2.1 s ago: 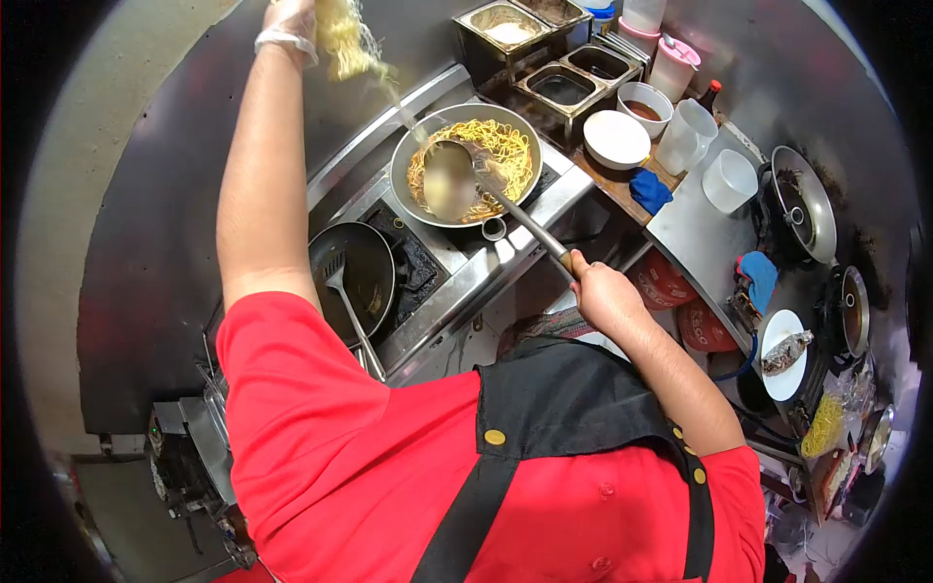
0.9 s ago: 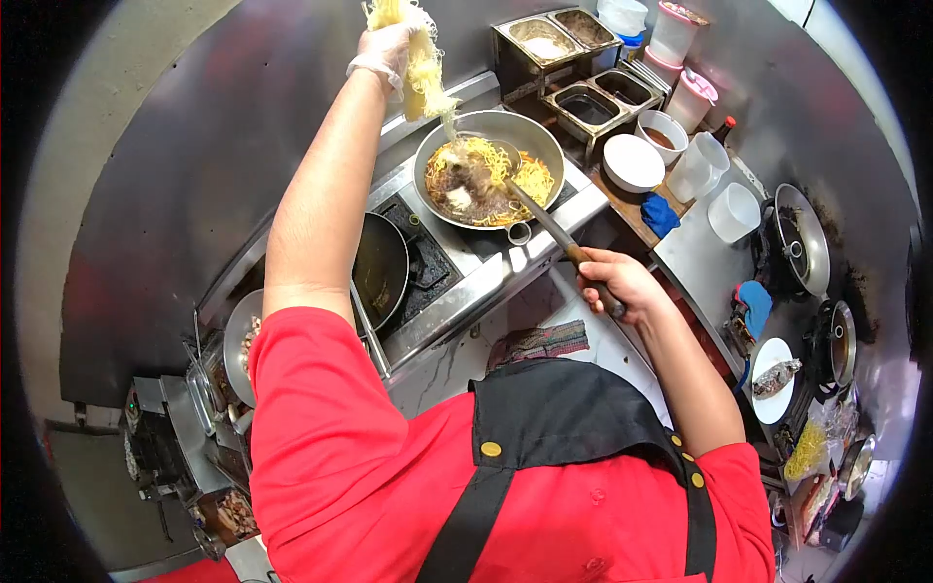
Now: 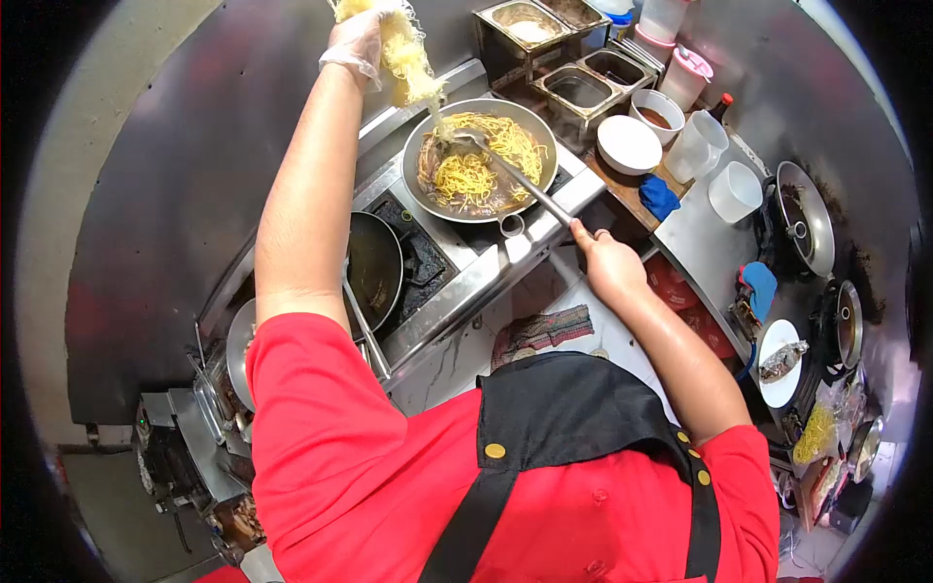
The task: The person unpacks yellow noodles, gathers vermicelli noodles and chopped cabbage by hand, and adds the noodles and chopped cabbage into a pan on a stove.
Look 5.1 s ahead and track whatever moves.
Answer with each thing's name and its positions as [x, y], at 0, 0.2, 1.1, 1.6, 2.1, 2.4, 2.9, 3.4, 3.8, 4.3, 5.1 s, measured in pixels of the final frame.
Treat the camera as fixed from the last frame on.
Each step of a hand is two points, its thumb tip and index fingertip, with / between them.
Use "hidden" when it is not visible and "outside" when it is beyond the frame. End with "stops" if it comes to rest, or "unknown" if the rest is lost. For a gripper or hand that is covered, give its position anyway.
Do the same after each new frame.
bunch of vermicelli noodles: [405, 52] [408, 53] [445, 100] [474, 184] [474, 184] [474, 184] hidden hidden hidden hidden hidden
long metal ladle: [534, 191] [538, 183] [609, 177] [572, 207] [557, 167] [564, 173] [555, 210] [552, 206] [531, 191] [554, 166] [557, 188]
left hand: outside [398, 7]/[395, 4] [448, 65]/[438, 71] [415, 81]/[402, 69] [338, 101]/[345, 97] [325, 176]/[334, 167] [318, 209]/[330, 198] [319, 213]/[329, 200] [314, 212]/[325, 200] [295, 226]/[310, 211] [293, 252]/[305, 238]
right hand: [602, 257]/[581, 221] [600, 257]/[585, 218] [650, 301]/[657, 253] [654, 289]/[636, 257] [622, 239]/[603, 208] [643, 252]/[626, 219] [660, 286]/[636, 254] [653, 284]/[631, 252] [624, 265]/[597, 231] [626, 231]/[608, 196] [625, 285]/[611, 243]

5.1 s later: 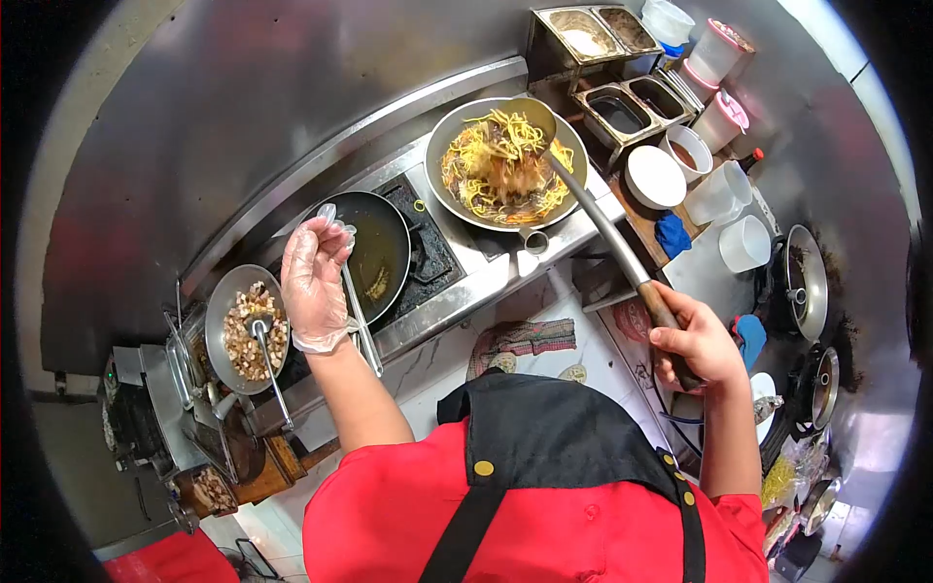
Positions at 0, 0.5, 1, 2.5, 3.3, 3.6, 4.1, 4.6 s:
long metal ladle: [601, 222] [571, 248] [603, 218] [594, 226] [582, 228] [569, 197] [542, 200] [607, 242]
left hand: [304, 236]/[320, 222] [326, 247]/[346, 235] [327, 243]/[347, 230] [339, 243]/[360, 234] [326, 242]/[346, 232] [351, 241]/[373, 234] [348, 253]/[371, 243] [332, 262]/[350, 255]
right hand: [650, 335]/[640, 287] [604, 313]/[590, 288] [669, 353]/[667, 299] [690, 312]/[670, 279] [628, 332]/[630, 292] [605, 293]/[609, 253] [610, 277]/[598, 239] [677, 342]/[673, 302]

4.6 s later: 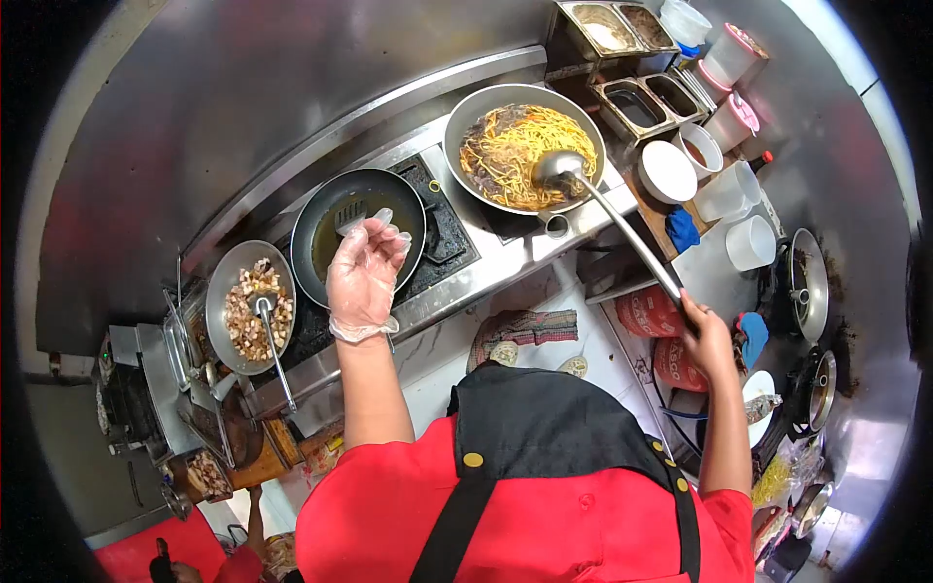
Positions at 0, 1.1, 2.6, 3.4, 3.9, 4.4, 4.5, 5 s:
long metal ladle: [624, 230] [606, 226] [696, 219] hidden hidden hidden hidden hidden
left hand: [353, 232]/[373, 226] [375, 233]/[399, 222] [631, 243]/[633, 232] [763, 234]/[763, 239] [811, 275]/[793, 285] [810, 447]/[798, 448] [802, 484]/[792, 487] [773, 541]/[769, 543]
right hand: [689, 332]/[687, 291] [638, 291]/[620, 276] [724, 283]/[715, 279] [704, 381]/[698, 376] [646, 466]/[640, 472] [579, 525]/[570, 526] [563, 528]/[557, 527] [625, 570]/[620, 569]

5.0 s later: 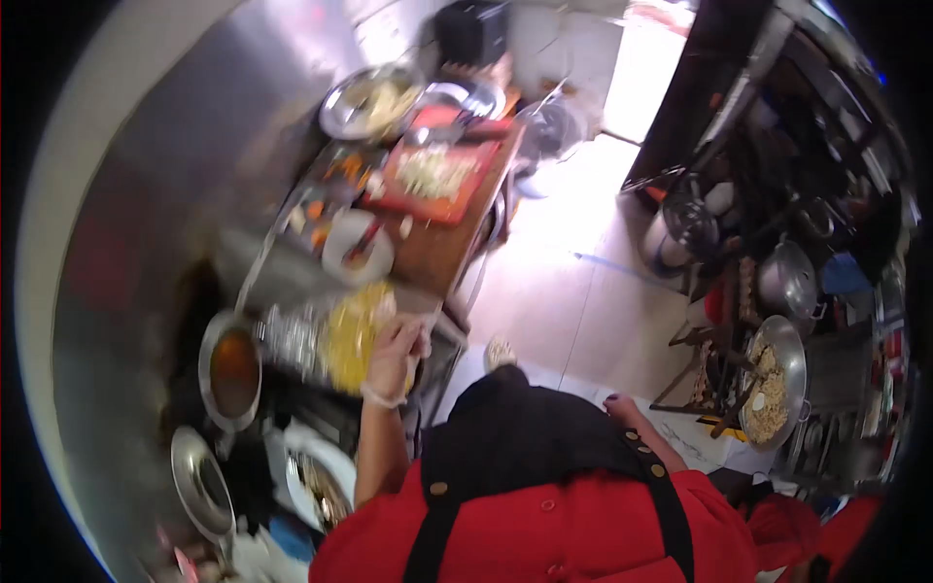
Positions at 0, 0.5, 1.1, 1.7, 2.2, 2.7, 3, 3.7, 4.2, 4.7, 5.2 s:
cleaver with wooden handle: [452, 133] [452, 133] [441, 131] [470, 137] [469, 171] [475, 185] [465, 180] [459, 154] [441, 197] [453, 528] outside
large bunch of chopped cabbage: [433, 175] [433, 175] [433, 175] [445, 170] [443, 181] [434, 172] [430, 171] [419, 144] [369, 179] [380, 579] outside
left hand: [414, 322]/[424, 323] [426, 137]/[424, 136] [430, 158]/[400, 153] [463, 186]/[425, 164] [467, 182]/[429, 156] [457, 156]/[427, 149] [446, 157]/[423, 154] [428, 125]/[409, 115] [399, 163]/[372, 152] [406, 565]/outside outside
right hand: [603, 405]/[605, 405] [610, 305]/[617, 304] [477, 137]/[470, 128] [508, 146]/[509, 148] [489, 185]/[494, 192] [481, 198]/[483, 200] [478, 195]/[477, 197] [471, 171]/[470, 168] [463, 218]/[458, 214] [504, 523]/[485, 512] outside

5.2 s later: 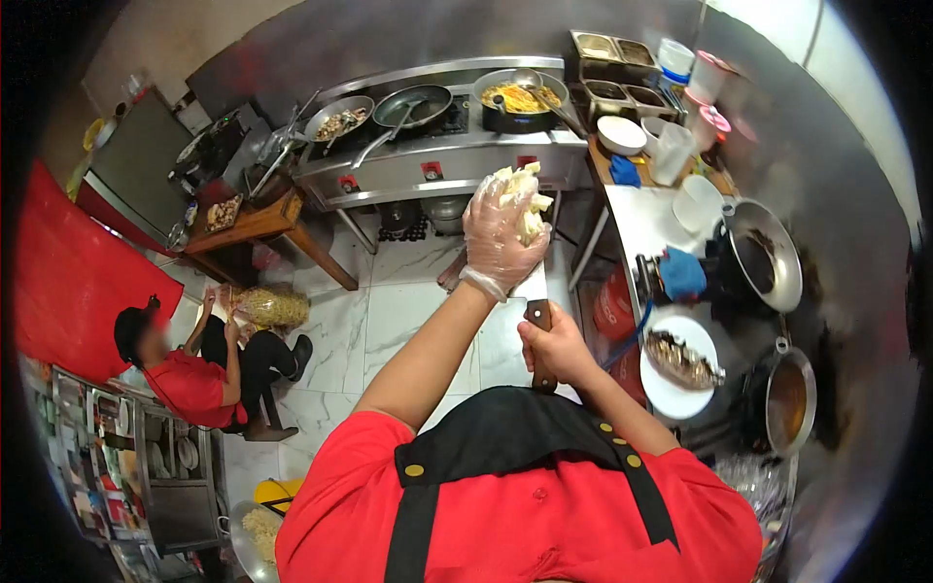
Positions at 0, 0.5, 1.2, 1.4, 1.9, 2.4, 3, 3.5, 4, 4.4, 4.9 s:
cleaver with wooden handle: [534, 287] [538, 147] [541, 108] [548, 112] [550, 116] [690, 300] outside outside outside outside outside
large bunch of chopped cabbage: [522, 204] [528, 94] [521, 87] [518, 94] stops
left hand: [545, 232]/[534, 188] [540, 103]/[529, 81] [524, 77]/[520, 71] [516, 75]/[515, 71] [500, 61]/[500, 62] [639, 176]/[643, 176] [686, 573]/[687, 577] outside outside outside outside
right hand: [520, 326]/[530, 321] [527, 156]/[534, 158] [534, 108]/[538, 112] [539, 112]/[544, 117] [544, 114]/[551, 119] [666, 331]/[648, 324] outside outside outside outside outside

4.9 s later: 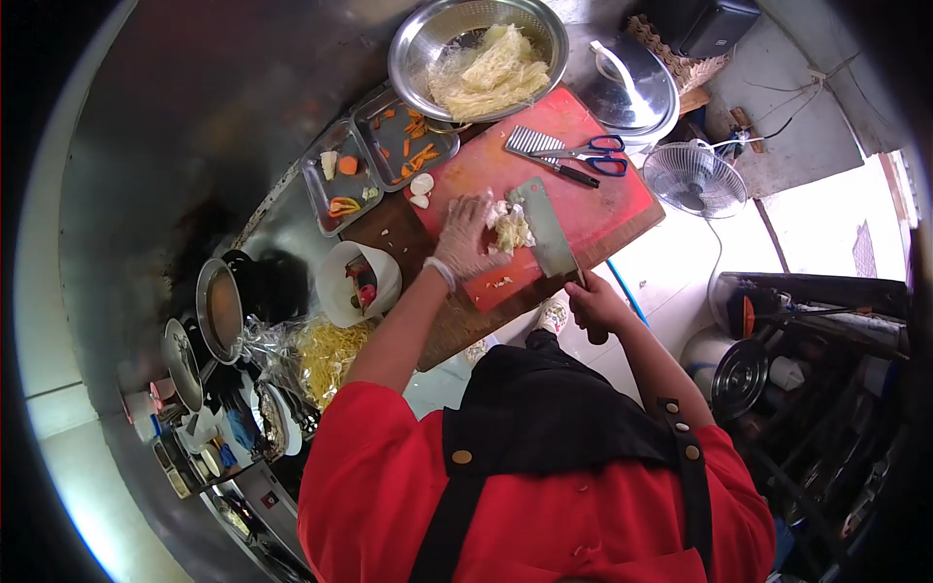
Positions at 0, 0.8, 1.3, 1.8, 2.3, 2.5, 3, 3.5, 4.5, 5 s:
cleaver with wooden handle: [551, 240] [472, 251] [531, 209] [532, 197] [532, 197] [532, 197] [532, 197] hidden hidden hidden
small handful of chopped cabbage: [509, 227] [440, 220] [430, 237] [400, 337] [387, 386] [370, 426] [374, 549] [372, 545] [276, 551] [235, 549]
left hand: [515, 258]/[496, 196] [436, 200]/[440, 194] [415, 230]/[420, 213] [382, 329]/[388, 310] [369, 378]/[373, 362] [350, 424]/[351, 406] [362, 554]/[354, 542] [358, 545]/[350, 540] [271, 556]/[266, 550] [232, 553]/[229, 551]
right hand: [566, 286]/[568, 288] [508, 312]/[514, 298] [553, 276]/[564, 263] [471, 216]/[459, 193] [484, 287]/[477, 257] [492, 288]/[481, 261] [496, 283]/[486, 274] [353, 565]/[352, 566] outside [221, 564]/[219, 564]

